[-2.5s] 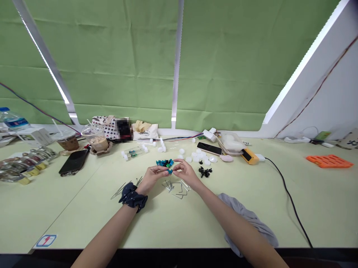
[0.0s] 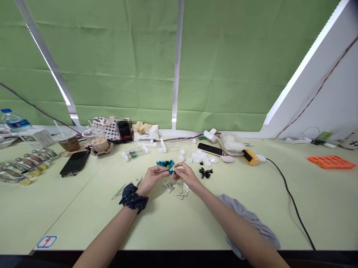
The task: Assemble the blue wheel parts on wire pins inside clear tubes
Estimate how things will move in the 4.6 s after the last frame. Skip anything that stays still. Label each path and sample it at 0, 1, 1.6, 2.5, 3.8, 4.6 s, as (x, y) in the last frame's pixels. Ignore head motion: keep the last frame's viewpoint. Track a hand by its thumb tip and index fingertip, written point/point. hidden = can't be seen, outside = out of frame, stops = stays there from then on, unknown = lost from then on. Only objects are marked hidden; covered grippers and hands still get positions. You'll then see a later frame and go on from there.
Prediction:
right hand: (176, 169)/(175, 168) (175, 168)/(175, 176) (174, 173)/(174, 172) (175, 168)/(175, 177) (175, 171)/(175, 167) (174, 170)/(174, 166)

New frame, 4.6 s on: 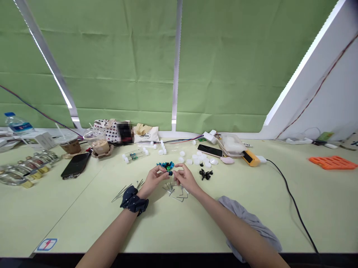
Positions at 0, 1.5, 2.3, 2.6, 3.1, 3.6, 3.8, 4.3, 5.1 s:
blue and green wheel assembly on a pin: (170, 171) (190, 162) (186, 163) (184, 163) (180, 165) (175, 164) (170, 159) (171, 161) (174, 163)
clear tube with white end cap: hidden (187, 155) (178, 167) (177, 166) (175, 166) (171, 165) (168, 161) (169, 162) (172, 165)
left hand: (169, 174)/(167, 173) (183, 160)/(179, 158) (172, 173)/(171, 169) (172, 173)/(171, 169) (170, 173)/(169, 169) (166, 171)/(166, 167) (162, 168)/(162, 165) (163, 170)/(162, 166) (166, 172)/(166, 169)
right hand: (174, 172)/(175, 168) (202, 156)/(197, 157) (201, 153)/(196, 156) (199, 154)/(194, 156) (197, 155)/(191, 157) (195, 156)/(188, 158) (178, 181)/(179, 179) (186, 167)/(185, 168) (197, 157)/(193, 155)

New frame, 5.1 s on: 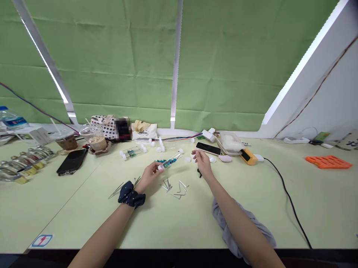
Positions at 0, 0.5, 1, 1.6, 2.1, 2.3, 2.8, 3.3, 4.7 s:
blue and green wheel assembly on a pin: (172, 161) (171, 160) (173, 163) (178, 165) (177, 168) (176, 168) (173, 171) (174, 173) (171, 173)
clear tube with white end cap: (169, 162) (169, 162) (171, 163) (174, 166) (176, 168) (176, 168) (176, 168) (176, 171) (173, 172)
white tube cap: (187, 159) (188, 160) (193, 155) (191, 158) (190, 160) (190, 159) (188, 160) hidden (184, 167)
left hand: (164, 169)/(164, 166) (163, 169)/(162, 165) (163, 169)/(164, 165) (168, 172)/(168, 169) (169, 174)/(170, 170) (170, 174)/(171, 169) (172, 175)/(173, 168) (173, 178)/(175, 171) (169, 176)/(169, 170)
right hand: (195, 155)/(191, 153) (185, 166)/(186, 168) (191, 156)/(189, 153) unknown

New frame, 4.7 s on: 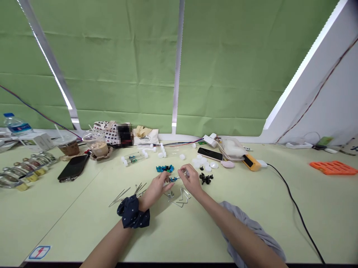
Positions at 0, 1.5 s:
blue and green wheel assembly on a pin: (173, 179) (128, 169)
clear tube with white end cap: (175, 179) (129, 168)
white tube cap: (186, 173) (140, 161)

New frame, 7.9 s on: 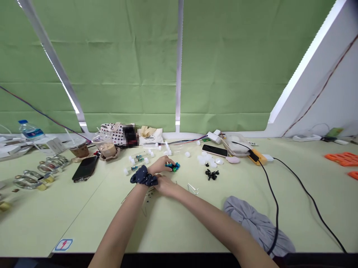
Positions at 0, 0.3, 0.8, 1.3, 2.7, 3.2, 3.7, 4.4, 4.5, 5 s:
small teal-green wheel part: (167, 165) (172, 165) (160, 157) (153, 165) (169, 171) (173, 174) (171, 168) (164, 165) stops
straight wire pin: hidden hidden (157, 182) (154, 176) (171, 166) (174, 169) (168, 161) (161, 159) stops
left hand: (172, 170)/(174, 165) (176, 170)/(176, 168) (160, 157)/(161, 155) (151, 164)/(155, 161) (170, 176)/(171, 172) (176, 178)/(177, 175) (173, 169)/(174, 165) (164, 165)/(165, 162) stops
right hand: (156, 185)/(153, 185) (163, 187)/(159, 188) (159, 187)/(159, 189) (153, 184)/(154, 181) (174, 160)/(173, 165) (173, 167)/(172, 169) (193, 179)/(191, 179) (174, 183)/(175, 182) (176, 181)/(177, 182) (177, 185)/(176, 185)

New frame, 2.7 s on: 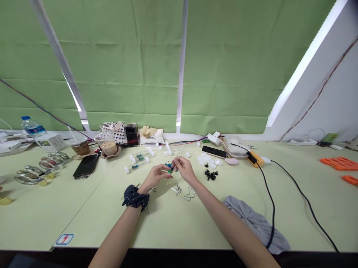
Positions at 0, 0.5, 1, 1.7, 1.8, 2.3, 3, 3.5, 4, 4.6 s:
small teal-green wheel part: (170, 170) (174, 173) (171, 166) (164, 164) (165, 164) (165, 165) (165, 171) stops
straight wire pin: (172, 165) (174, 168) (169, 160) (162, 158) (162, 158) (163, 160) (164, 164) (164, 171) stops
bent wire pin: hidden hidden hidden hidden hidden hidden (179, 180) (185, 183) (184, 186) (184, 188)
left hand: (170, 175)/(171, 171) (177, 177)/(178, 174) (174, 167)/(174, 164) (165, 164)/(166, 161) (165, 164)/(166, 161) (165, 165)/(166, 162) (166, 172)/(167, 170) stops
right hand: (175, 159)/(174, 164) (174, 166)/(173, 168) (193, 179)/(191, 178) (174, 182)/(175, 181) (176, 180)/(177, 181) (177, 184)/(176, 184) (176, 175)/(175, 178) (183, 178)/(180, 181) (187, 183)/(181, 185) (187, 184)/(182, 186)

